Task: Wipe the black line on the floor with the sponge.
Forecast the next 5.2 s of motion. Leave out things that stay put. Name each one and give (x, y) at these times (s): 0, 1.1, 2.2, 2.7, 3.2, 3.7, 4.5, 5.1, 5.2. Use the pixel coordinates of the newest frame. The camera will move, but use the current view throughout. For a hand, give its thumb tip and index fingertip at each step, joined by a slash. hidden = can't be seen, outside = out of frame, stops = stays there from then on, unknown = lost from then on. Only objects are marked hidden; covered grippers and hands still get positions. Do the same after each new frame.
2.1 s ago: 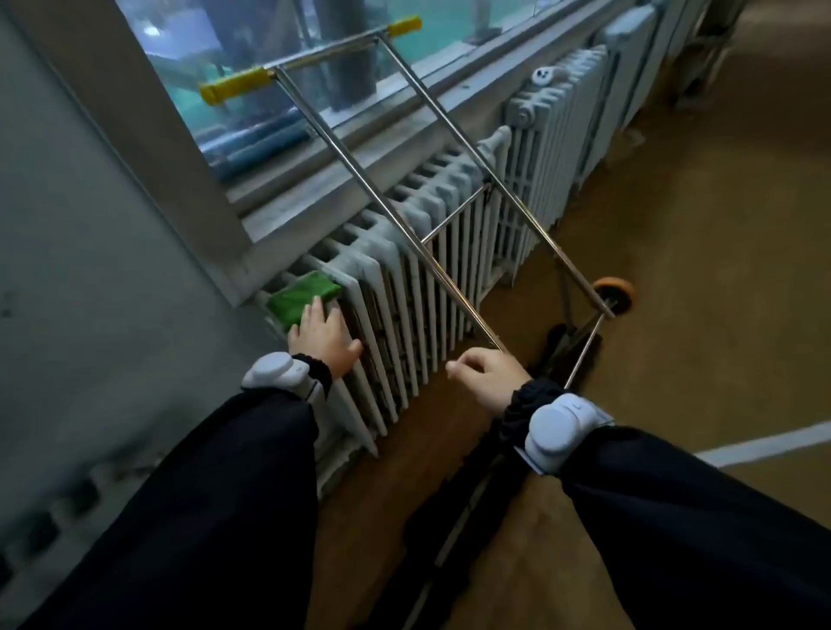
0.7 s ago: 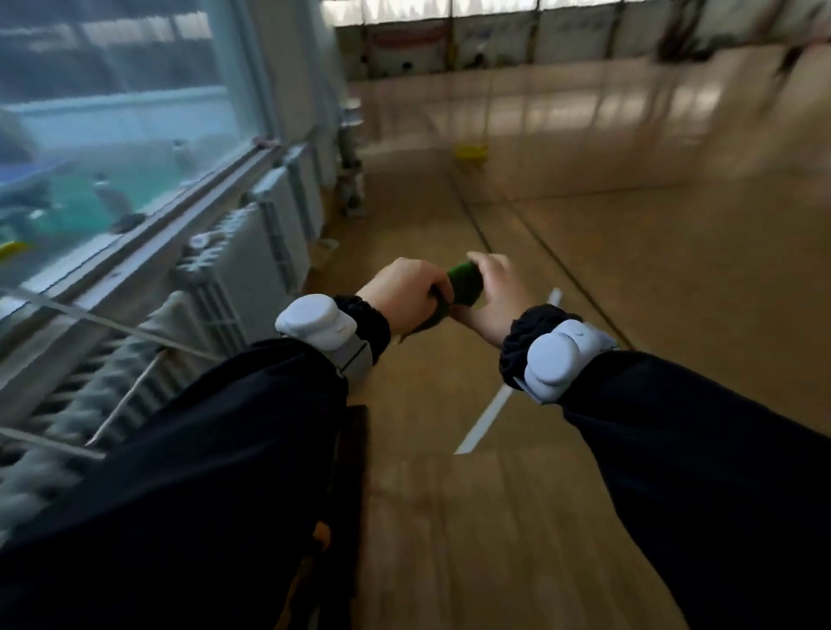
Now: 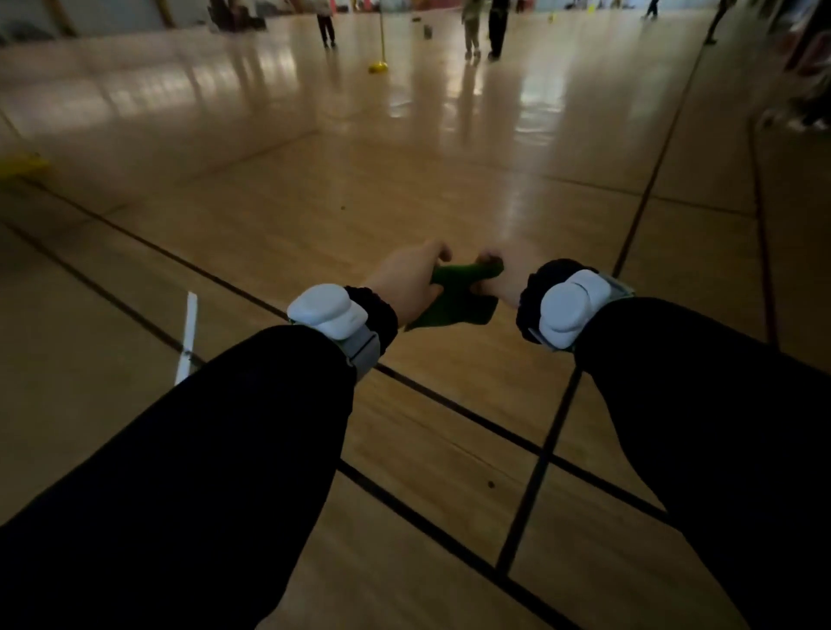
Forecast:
green sponge cloth: (457, 294) (477, 328) (515, 466) (513, 465) (511, 463) (511, 463) (532, 453) (506, 451) (523, 451)
left hand: (438, 283)/(445, 258) (466, 325)/(468, 324) (499, 476)/(507, 465) (477, 473)/(492, 454) (466, 477)/(485, 454) stops
right hand: (474, 282)/(483, 283) (484, 328)/(485, 328) (513, 482)/(519, 477) (509, 473)/(508, 461) (508, 476)/(503, 461) (505, 472)/(506, 457) (522, 453)/(530, 444) (500, 457)/(502, 444) (517, 456)/(522, 445)

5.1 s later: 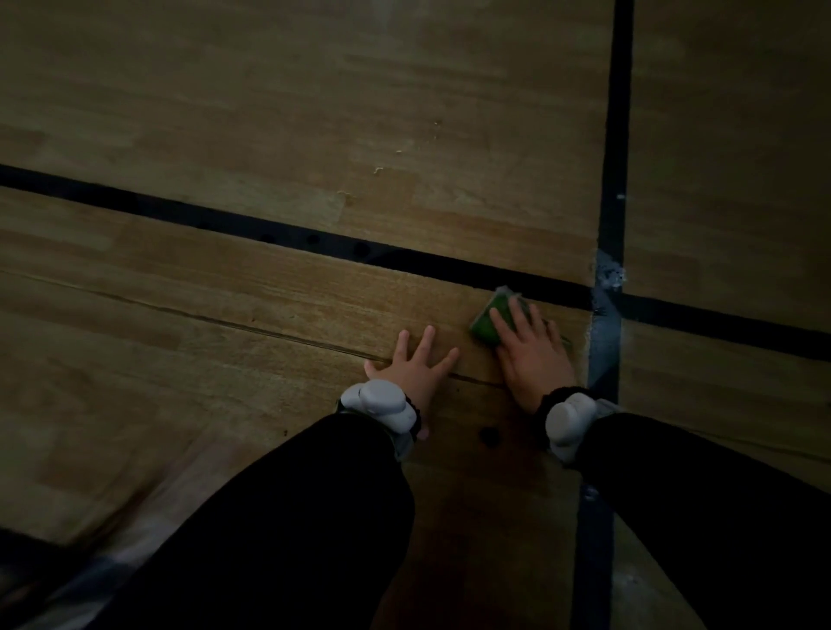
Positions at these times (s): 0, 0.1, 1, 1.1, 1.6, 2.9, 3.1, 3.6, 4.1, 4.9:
green sponge cloth: (509, 322) (554, 308) (436, 329) (407, 351) (526, 282) (505, 282) (511, 285) (448, 305) (420, 312) (403, 313)
left hand: (418, 433)/(456, 350) (418, 434)/(454, 349) (365, 414)/(361, 319) stops
right hand: (498, 343)/(494, 305) (543, 328)/(546, 293) (409, 349)/(403, 312) (378, 379)/(366, 340) (511, 299)/(519, 268) (495, 302)/(498, 272) (490, 301)/(500, 271) (429, 329)/(427, 292) (417, 334)/(404, 301) (386, 343)/(376, 307)

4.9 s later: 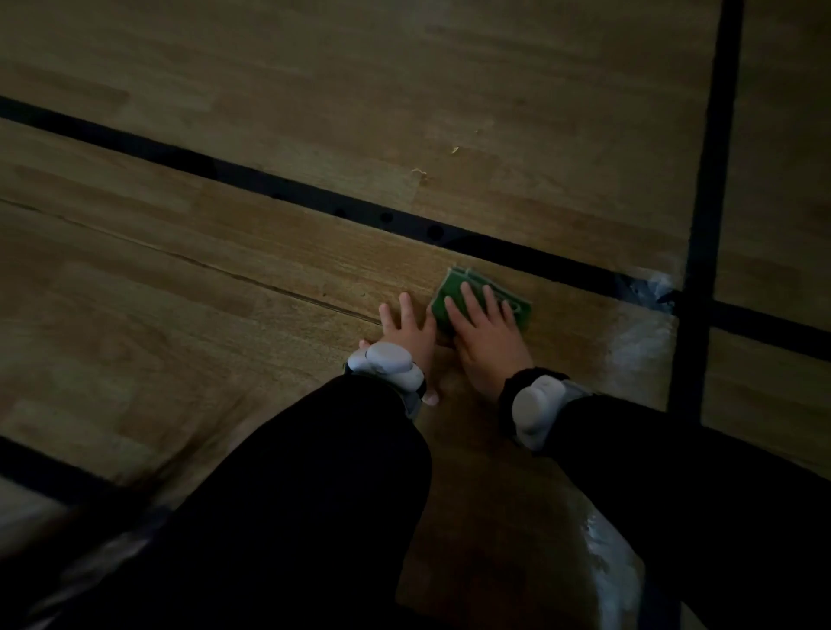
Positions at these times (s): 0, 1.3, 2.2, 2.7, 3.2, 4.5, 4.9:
green sponge cloth: (476, 301) (496, 360) (489, 365) (486, 362) (385, 409) (384, 428) (458, 366)
left hand: (429, 400)/(428, 307) (421, 388)/(425, 303) (401, 382)/(397, 296) (383, 388)/(379, 304) (379, 397)/(376, 325) (385, 388)/(366, 391) (381, 395)/(366, 347)
right hand: (458, 331)/(448, 292) (508, 399)/(479, 356) (494, 421)/(486, 366) (491, 404)/(478, 356) (413, 445)/(380, 410) (393, 467)/(381, 419) (484, 387)/(460, 353)

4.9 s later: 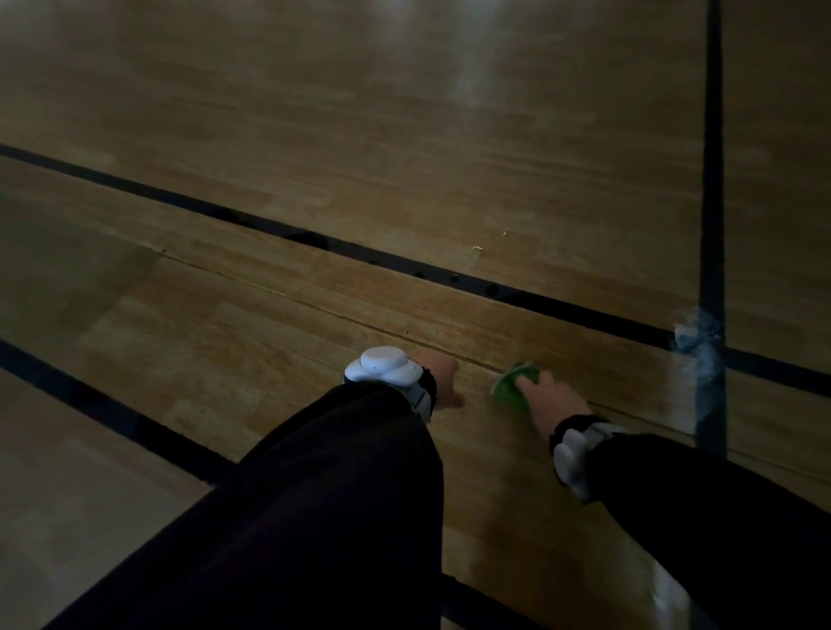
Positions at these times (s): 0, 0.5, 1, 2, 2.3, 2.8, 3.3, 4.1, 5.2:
green sponge cloth: (517, 387) (487, 407) (474, 390) (409, 395) (413, 387) (405, 385) (420, 383) (461, 329) (336, 154)
left hand: (466, 394)/(451, 363) (463, 395)/(447, 371) (456, 394)/(445, 364) (398, 402)/(389, 406) (400, 408)/(393, 393) (395, 406)/(389, 407) (396, 409)/(386, 401) (397, 390)/(386, 370) (273, 173)/(270, 155)
right hand: (540, 403)/(518, 378) (488, 432)/(474, 407) (494, 402)/(476, 387) (401, 398)/(391, 392) (416, 379)/(417, 373) (399, 415)/(399, 382) (395, 433)/(390, 385) (458, 348)/(456, 323) (344, 145)/(350, 152)

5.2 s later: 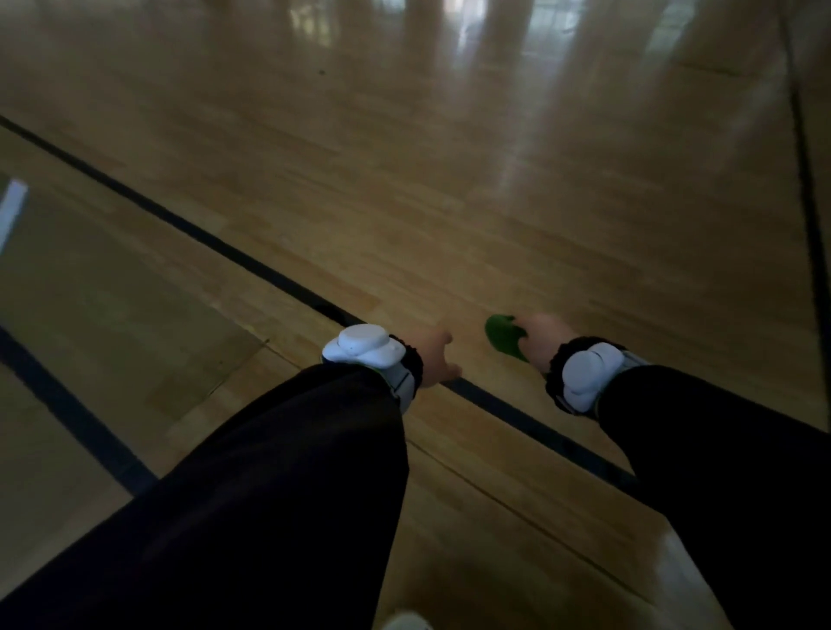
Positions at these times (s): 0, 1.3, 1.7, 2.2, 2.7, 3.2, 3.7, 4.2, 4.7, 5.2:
green sponge cloth: (508, 335) (320, 289) (359, 309) (368, 365) (370, 335) (282, 334) (363, 327) (244, 319) (355, 307) (209, 319)
left hand: (462, 363)/(448, 329) (238, 282)/(249, 265) (260, 292)/(273, 277) (282, 317)/(296, 300) (258, 318)/(270, 301) (253, 326)/(262, 318) (243, 329)/(254, 314) (237, 331)/(247, 321) (229, 333)/(238, 318) (216, 329)/(225, 328)
right hand: (525, 336)/(518, 332) (324, 279)/(333, 281) (368, 307)/(373, 303) (346, 377)/(365, 356) (349, 335)/(369, 323) (265, 345)/(272, 330) (346, 336)/(368, 329) (213, 348)/(227, 329) (334, 319)/(351, 309) (184, 358)/(194, 343)

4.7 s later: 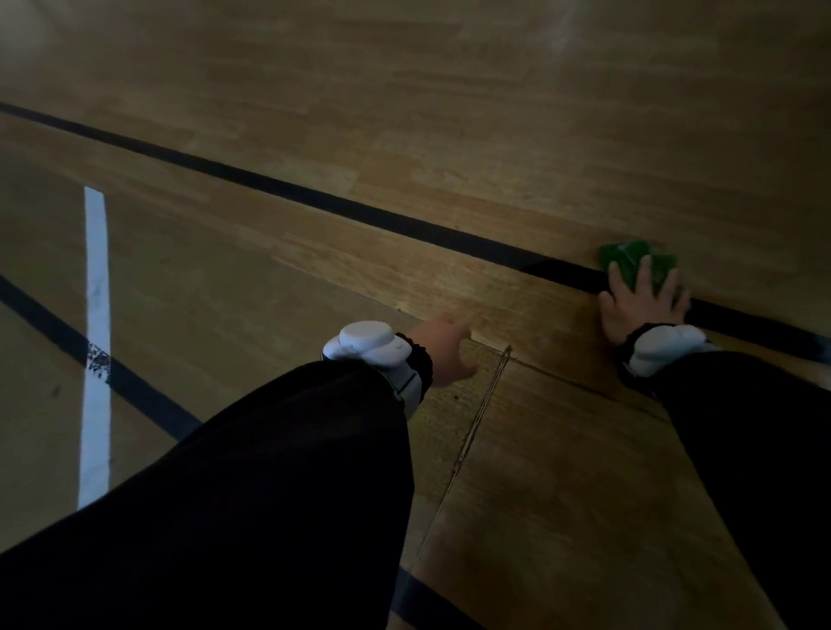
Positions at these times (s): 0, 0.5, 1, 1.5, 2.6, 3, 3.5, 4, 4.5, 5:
green sponge cloth: (636, 266) (411, 331) (596, 277) (493, 354) (503, 455) (494, 474) (575, 401) (533, 368) (427, 217) (377, 210)
left hand: (481, 360)/(467, 326) (449, 353)/(448, 344) (455, 362)/(451, 338) (488, 362)/(483, 347) (550, 365)/(542, 331) (560, 374)/(551, 338) (552, 393)/(542, 361) (539, 335)/(558, 285) (428, 230)/(424, 231) (358, 207)/(371, 207)
right hand: (603, 293)/(615, 269) (403, 400)/(399, 368) (578, 309)/(574, 279) (457, 407)/(455, 383) (481, 530)/(459, 475) (500, 537)/(466, 497) (556, 453)/(541, 404) (569, 378)/(531, 348) (434, 206)/(435, 210) (410, 195)/(424, 190)

